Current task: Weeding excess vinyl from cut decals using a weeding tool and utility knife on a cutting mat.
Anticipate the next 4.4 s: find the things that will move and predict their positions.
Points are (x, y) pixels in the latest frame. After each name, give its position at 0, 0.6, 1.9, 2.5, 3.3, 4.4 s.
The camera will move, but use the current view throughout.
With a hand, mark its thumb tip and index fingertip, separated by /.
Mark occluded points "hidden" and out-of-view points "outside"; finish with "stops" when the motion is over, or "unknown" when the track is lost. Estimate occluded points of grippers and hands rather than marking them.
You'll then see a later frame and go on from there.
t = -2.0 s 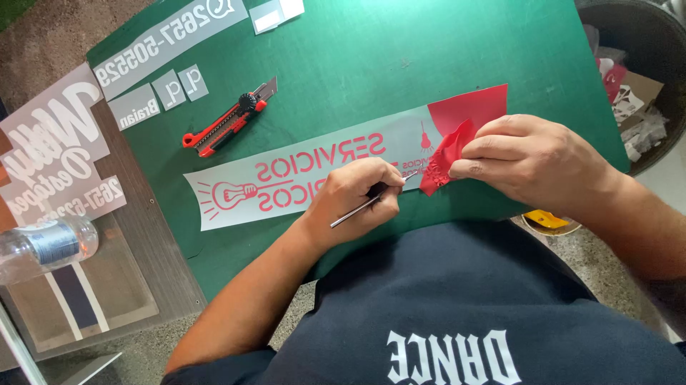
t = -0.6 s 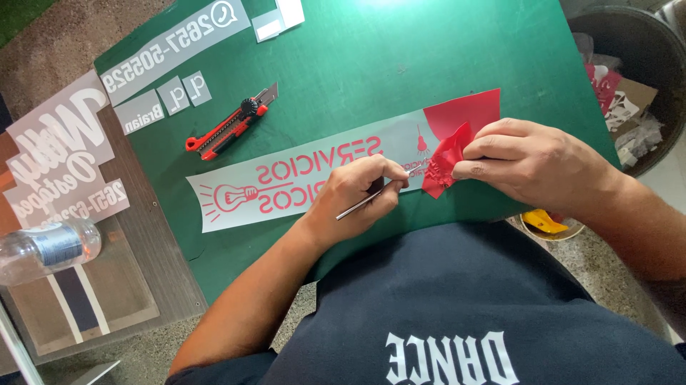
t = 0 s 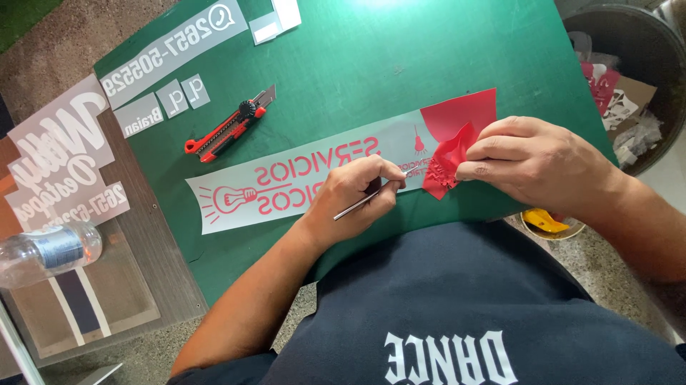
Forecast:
metal weeding hook tool: (370, 198) (371, 198) (384, 194) stops
crumpled red vinyl scrap: (447, 163) (452, 163) (458, 165) (462, 168) (468, 169) (486, 173)
left hand: (392, 184)/(401, 182) (392, 186)/(401, 181) (401, 180)/(412, 176) stops
right hand: (474, 166)/(457, 170) (485, 166)/(464, 170) (482, 163)/(469, 168) (491, 169)/(477, 172) (500, 172)/(486, 174) (531, 177)/(510, 183)

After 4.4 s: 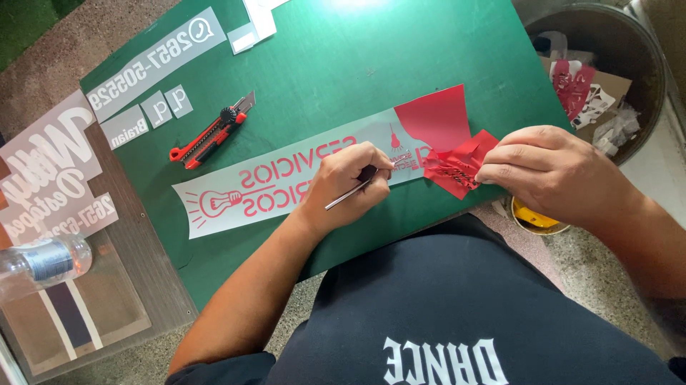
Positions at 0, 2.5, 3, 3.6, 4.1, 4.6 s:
metal weeding hook tool: (360, 187) hidden (359, 186) (356, 168) (361, 163) (364, 160)
long decal sheet with red lettering: (325, 164) (384, 129) (327, 168) stops
left hand: (380, 172)/(388, 171) (371, 153)/(377, 158) (378, 175)/(386, 176) (368, 156)/(379, 156) (368, 152)/(378, 150) (375, 150)/(380, 144)
right hand: (500, 167)/(482, 174) (596, 116)/(598, 119) (627, 86)/(630, 80) (457, 155)/(448, 102) stops

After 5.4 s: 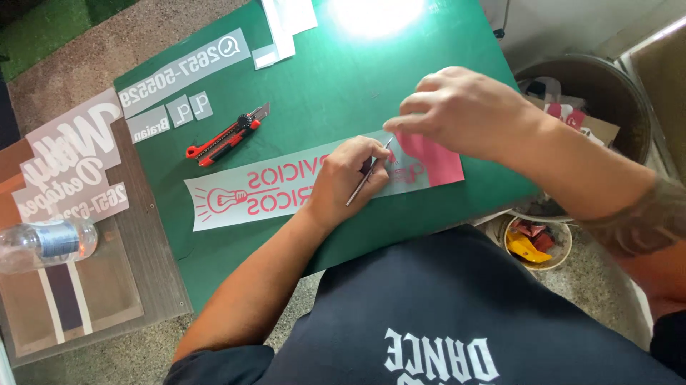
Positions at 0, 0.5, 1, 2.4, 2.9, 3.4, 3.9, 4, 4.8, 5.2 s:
metal weeding hook tool: (368, 173) (351, 174) (353, 173) (374, 183) (374, 185) (367, 180) (364, 160) (365, 153) (385, 137) (397, 128)
long decal sheet with red lettering: (324, 178) (321, 181) (319, 184) (338, 196) (337, 196) (333, 194) (342, 194) stops
left hand: (381, 164)/(386, 158) (364, 163)/(371, 162) (362, 161)/(367, 164) (384, 172)/(387, 169) (386, 173)/(393, 169) (376, 168)/(382, 165) (384, 152)/(392, 150) (384, 150)/(393, 148) (407, 140)/(414, 137) (421, 132)/(428, 130)
right hand: (420, 123)/(398, 130) (398, 117)/(419, 131) (396, 117)/(412, 128) (451, 157)/(455, 125) (413, 127)/(419, 137) (417, 156)/(423, 157) (414, 182)/(419, 152) (411, 186)/(417, 152) (407, 194)/(418, 160) (408, 194)/(419, 166)

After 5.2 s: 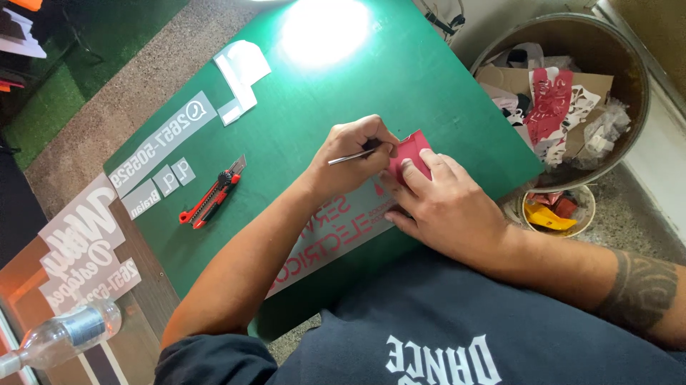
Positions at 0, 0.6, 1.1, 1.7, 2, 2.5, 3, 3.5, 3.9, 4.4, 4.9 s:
metal weeding hook tool: (363, 153) (366, 158) (368, 167) (364, 157) (363, 144) (367, 152) (363, 161) (370, 164) (362, 144) (366, 162) (365, 162)
left hand: (388, 151)/(393, 148) (385, 155)/(390, 150) (390, 159)/(393, 157) (386, 154)/(394, 150) (386, 145)/(392, 141) (386, 146)/(390, 144) (387, 153)/(392, 150) (390, 159)/(392, 156) (386, 145)/(400, 132) (390, 216)/(369, 169) (389, 220)/(368, 170)
right hand: (390, 214)/(394, 185) (390, 211)/(392, 181) (391, 212)/(394, 184) (425, 137)/(424, 134) (422, 139)/(427, 135) (428, 154)/(432, 158) (427, 153)/(430, 159) (427, 155)/(430, 160) (428, 152)/(432, 160) (425, 159)/(434, 168) (426, 167)/(435, 177)

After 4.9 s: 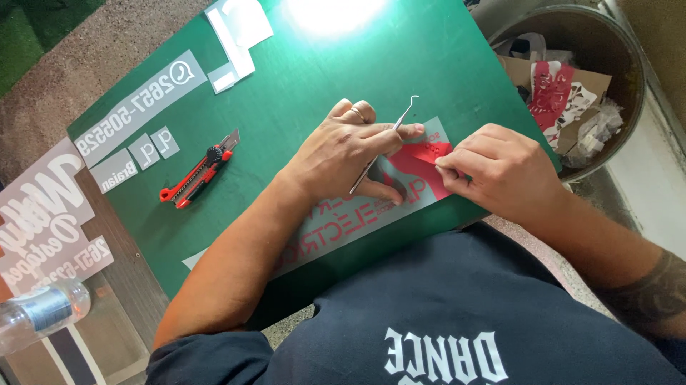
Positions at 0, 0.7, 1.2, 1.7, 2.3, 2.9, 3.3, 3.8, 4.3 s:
metal weeding hook tool: (382, 148) (378, 143) (370, 155) (380, 161) (379, 160) (379, 161) (380, 162) (379, 160) (346, 152)
left hand: (403, 213)/(385, 157) (404, 198)/(387, 150) (363, 165)/(374, 164) (382, 168)/(394, 167) (374, 169)/(406, 160) (373, 169)/(397, 167) (373, 169)/(397, 168) (373, 169)/(394, 169) (355, 168)/(383, 148)
right hand: (443, 158)/(453, 170) (445, 161)/(451, 169) (411, 154)/(409, 136) (426, 158)/(417, 161) (429, 169)/(419, 170) (431, 173)/(425, 175) (430, 173)/(425, 175) (434, 178)/(431, 179) (437, 176)/(431, 167)

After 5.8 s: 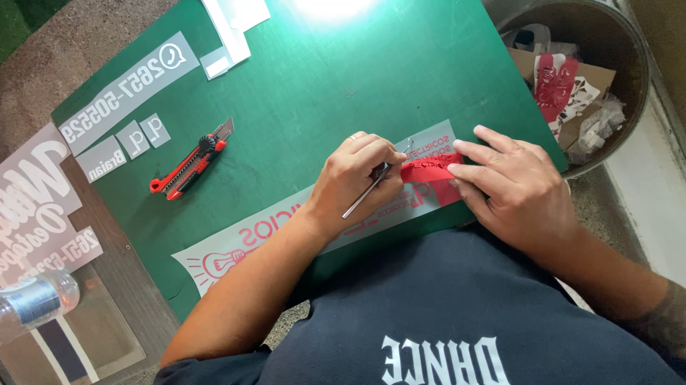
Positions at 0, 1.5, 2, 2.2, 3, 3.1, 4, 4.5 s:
metal weeding hook tool: (376, 182) (375, 183) (376, 184) (376, 184) (377, 184) (377, 184) (382, 204) (382, 204)
left hand: (394, 160)/(392, 168) (393, 158)/(384, 170) (392, 158)/(385, 171) (391, 159)/(387, 170) (394, 158)/(387, 170) (395, 158)/(385, 171) (390, 183)/(397, 189) (392, 184)/(398, 190)
right hand: (456, 176)/(451, 171) (444, 177)/(431, 180) (448, 181)/(436, 183) (450, 180)/(436, 185) (455, 184)/(443, 188) (457, 184)/(443, 189) (451, 193)/(442, 190) (453, 197)/(443, 191)

